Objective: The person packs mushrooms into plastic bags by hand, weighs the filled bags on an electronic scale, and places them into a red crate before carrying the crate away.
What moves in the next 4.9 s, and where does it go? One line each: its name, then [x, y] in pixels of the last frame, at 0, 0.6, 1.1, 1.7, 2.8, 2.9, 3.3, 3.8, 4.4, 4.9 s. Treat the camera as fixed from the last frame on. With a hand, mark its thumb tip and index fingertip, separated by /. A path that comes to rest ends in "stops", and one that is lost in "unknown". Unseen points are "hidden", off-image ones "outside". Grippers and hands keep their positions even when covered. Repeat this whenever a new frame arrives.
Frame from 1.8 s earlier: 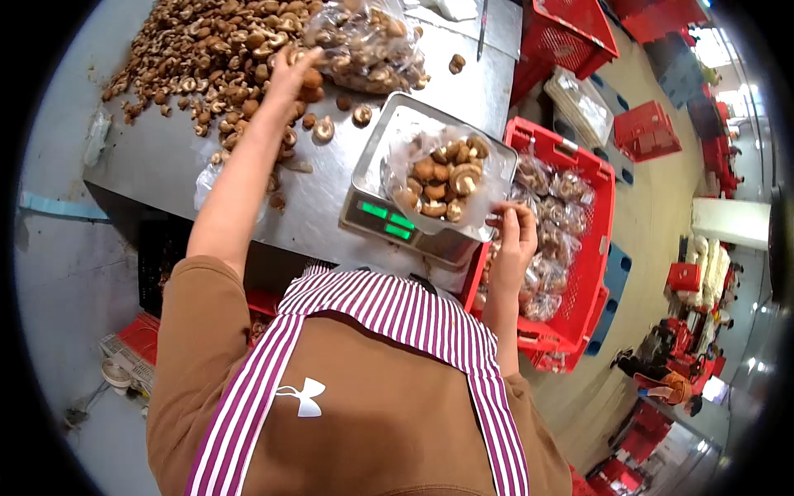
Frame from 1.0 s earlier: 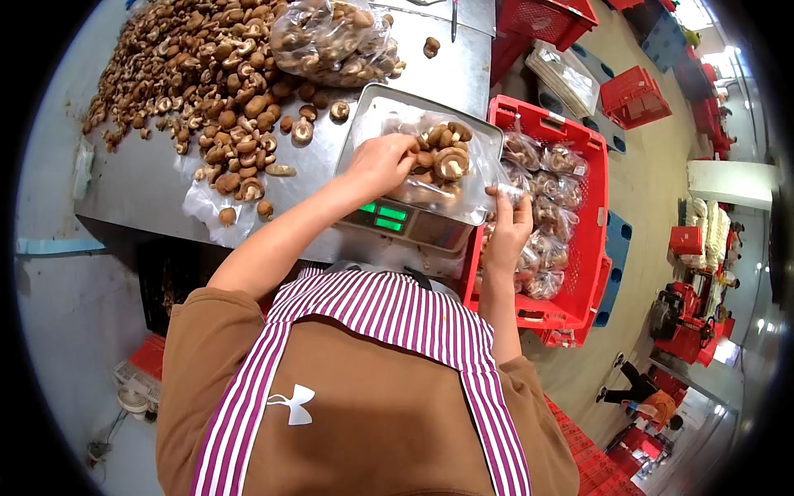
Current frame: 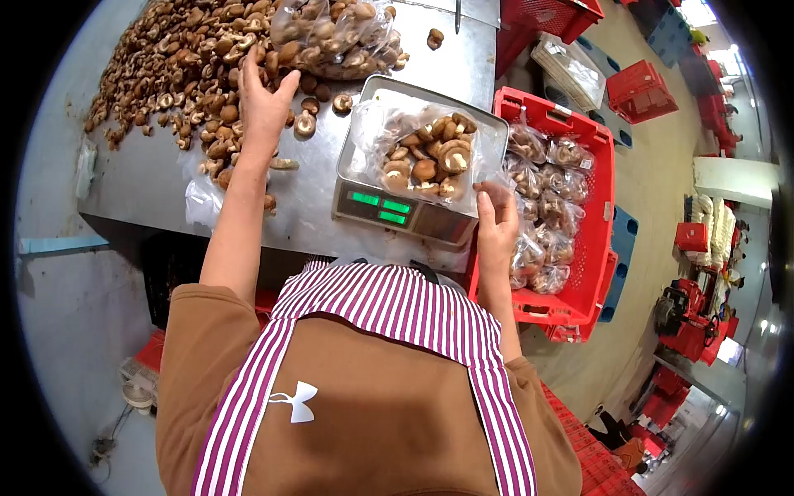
clear plastic bag of mushrooms: [427, 155] [425, 154] [425, 159] [425, 159] [429, 153] [427, 151] [426, 155] [428, 146] [433, 147] [404, 151]
small brown mushroom: [269, 202] [269, 202] [269, 202] [281, 186] hidden hidden hidden hidden hidden hidden
left hand: [292, 71]/[266, 49] [393, 149]/[366, 121] [321, 188]/[315, 190] [296, 190]/[289, 175] [356, 143]/[366, 144] [355, 140]/[367, 141] [354, 124]/[370, 114] [369, 136]/[387, 123] [412, 151]/[425, 131] [383, 116]/[383, 116]
right hand: [482, 194]/[484, 185] [442, 185]/[481, 172] [504, 200]/[503, 195] [505, 196]/[499, 191] [508, 182]/[503, 177] [502, 177]/[497, 168] [507, 155]/[494, 142] [502, 167]/[490, 154] [456, 136]/[442, 124] [439, 179]/[441, 176]

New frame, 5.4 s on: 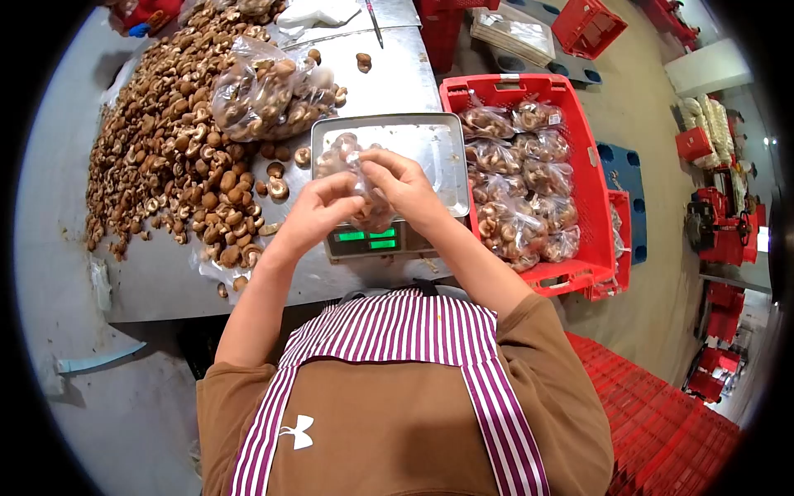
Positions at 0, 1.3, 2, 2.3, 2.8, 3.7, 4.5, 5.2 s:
clear plastic bag of mushrooms: [354, 184] [523, 210] [525, 241] [520, 239] [503, 223] [485, 249] stops
clear plastic bag of mushrooms: [254, 94] [249, 97] [255, 94] [252, 87] [317, 119] [336, 178] [362, 169] [355, 170]
left hand: [361, 198]/[370, 195] [230, 129]/[223, 118] [222, 91]/[222, 80] [193, 43]/[189, 44] [211, 29]/[246, 19] [273, 156]/[260, 131] [341, 174]/[345, 156] [332, 155]/[338, 154]
right hand: [367, 165]/[357, 165] [536, 183]/[532, 179] [538, 237]/[536, 233] [526, 230]/[525, 227] [499, 207]/[494, 201] [385, 174]/[424, 124] [407, 182]/[418, 159] [411, 180]/[417, 157]

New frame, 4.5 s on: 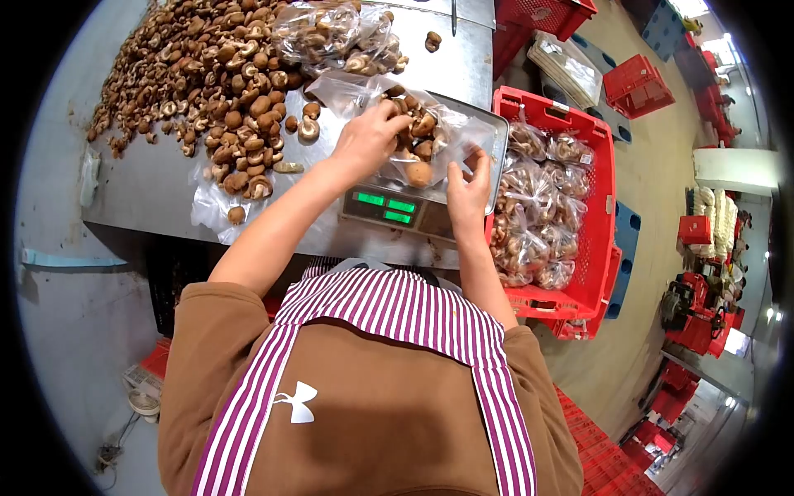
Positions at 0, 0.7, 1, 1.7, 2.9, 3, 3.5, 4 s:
left hand: [393, 134]/[404, 118] [396, 111]/[400, 113] [387, 110]/[385, 96] [379, 85]/[378, 83] [364, 156]/[363, 124] [360, 155]/[359, 123] [350, 144]/[358, 133] [342, 152]/[348, 132]
right hand: [454, 164]/[470, 147] [461, 164]/[472, 145] [443, 144]/[486, 124] [455, 141]/[458, 148] [431, 159]/[435, 137] [432, 161]/[436, 144] [408, 148]/[412, 136] [380, 158]/[375, 151]

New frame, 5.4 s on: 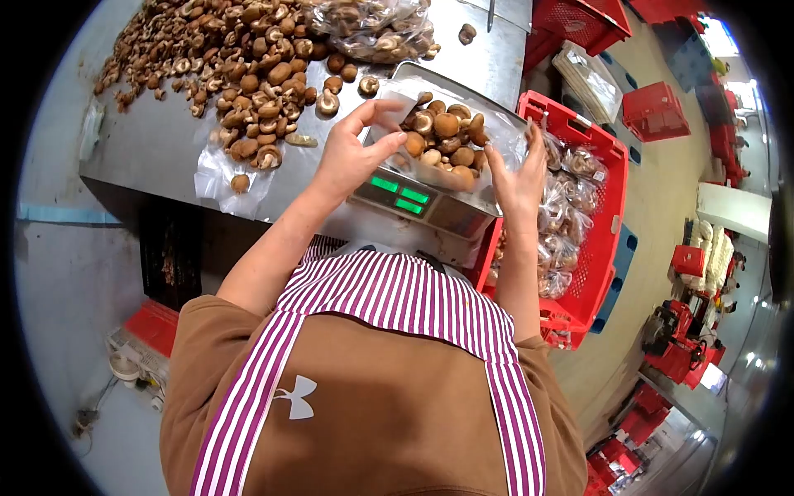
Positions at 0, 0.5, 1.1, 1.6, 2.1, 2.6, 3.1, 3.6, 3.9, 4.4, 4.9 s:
clear plastic bag of mushrooms: [443, 143] [463, 157] [418, 150] [423, 148] [427, 149] [545, 145] [562, 154] stops
clear plastic bag of mushrooms: [354, 17] [354, 17] [354, 17] [354, 17] [354, 17] [354, 17] [354, 17] [346, 16] [345, 12] outside [445, 114]
left hand: [403, 136]/[402, 111] [451, 133]/[465, 131] [407, 128]/[408, 116] [455, 125]/[462, 133] [435, 77]/[442, 75] [462, 183]/[478, 170] [367, 151]/[376, 145] [261, 151]/[268, 144] [266, 139]/[273, 133] [322, 65]/[318, 28] [368, 120]/[370, 95]
right hand: [492, 149]/[534, 124] [537, 153]/[521, 138] [465, 168]/[471, 165] [488, 148]/[476, 134] [438, 203]/[454, 188] [581, 163]/[584, 148] [471, 52]/[472, 39] outside outside unknown

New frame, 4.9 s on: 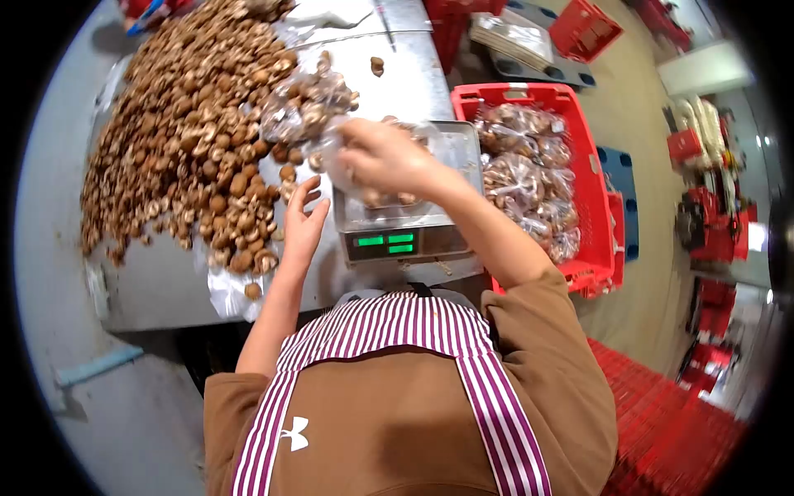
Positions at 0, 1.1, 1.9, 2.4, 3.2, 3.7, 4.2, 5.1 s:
clear plastic bag of mushrooms: [385, 164] [384, 168] [378, 187] [393, 191] [390, 190] [394, 207] [381, 201] [398, 202]
brown mushroom with pale stem: hidden hidden [421, 200] [350, 188] hidden hidden hidden hidden
left hand: [325, 202]/[317, 178] [331, 179]/[341, 183] [418, 204]/[420, 191] [365, 200]/[343, 181] [348, 186]/[354, 185] [409, 224]/[420, 219] [345, 167]/[339, 170] [420, 182]/[426, 169]
right hand: [347, 154]/[341, 138] [452, 147]/[447, 140] [465, 199]/[454, 189] [479, 191]/[467, 170] [463, 180]/[452, 183] [418, 187]/[396, 181] [409, 266]/[411, 259] [427, 224]/[431, 200]

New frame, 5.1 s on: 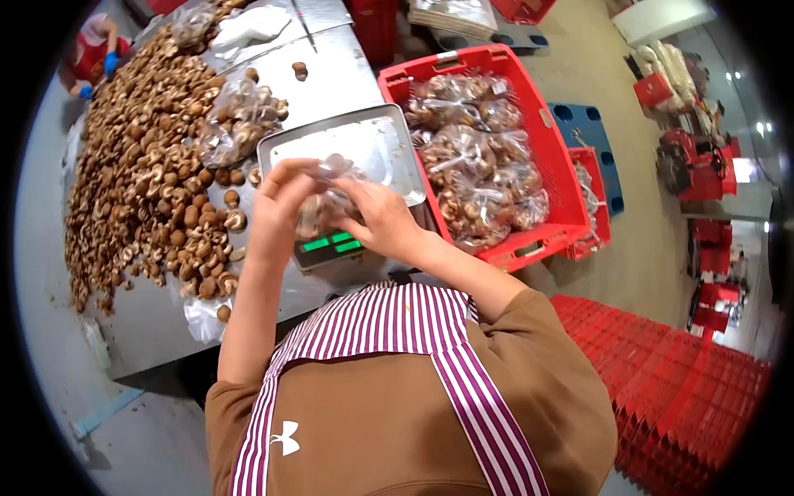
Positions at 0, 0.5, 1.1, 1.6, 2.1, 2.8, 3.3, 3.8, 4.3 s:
clear plastic bag of mushrooms: [325, 201] [499, 165] [536, 187] [521, 180] stops
clear plastic bag of mushrooms: [238, 122] [238, 122] [236, 123] [227, 106] [289, 155] [294, 198] [321, 170] [315, 184] [317, 177]
left hand: [308, 178]/[317, 163] [270, 151]/[272, 139] [220, 143]/[210, 143] [173, 80]/[173, 72] [184, 99]/[199, 107] [234, 200]/[239, 182] [275, 184]/[271, 170] [313, 191]/[311, 167] [334, 174]/[335, 159]
right hand: [340, 218]/[339, 192] [526, 172]/[528, 166] [537, 193]/[540, 185] [500, 180]/[502, 172] [459, 186]/[455, 177] [347, 128]/[381, 85] [363, 126]/[366, 118] [359, 168]/[349, 163] [363, 160]/[354, 154]

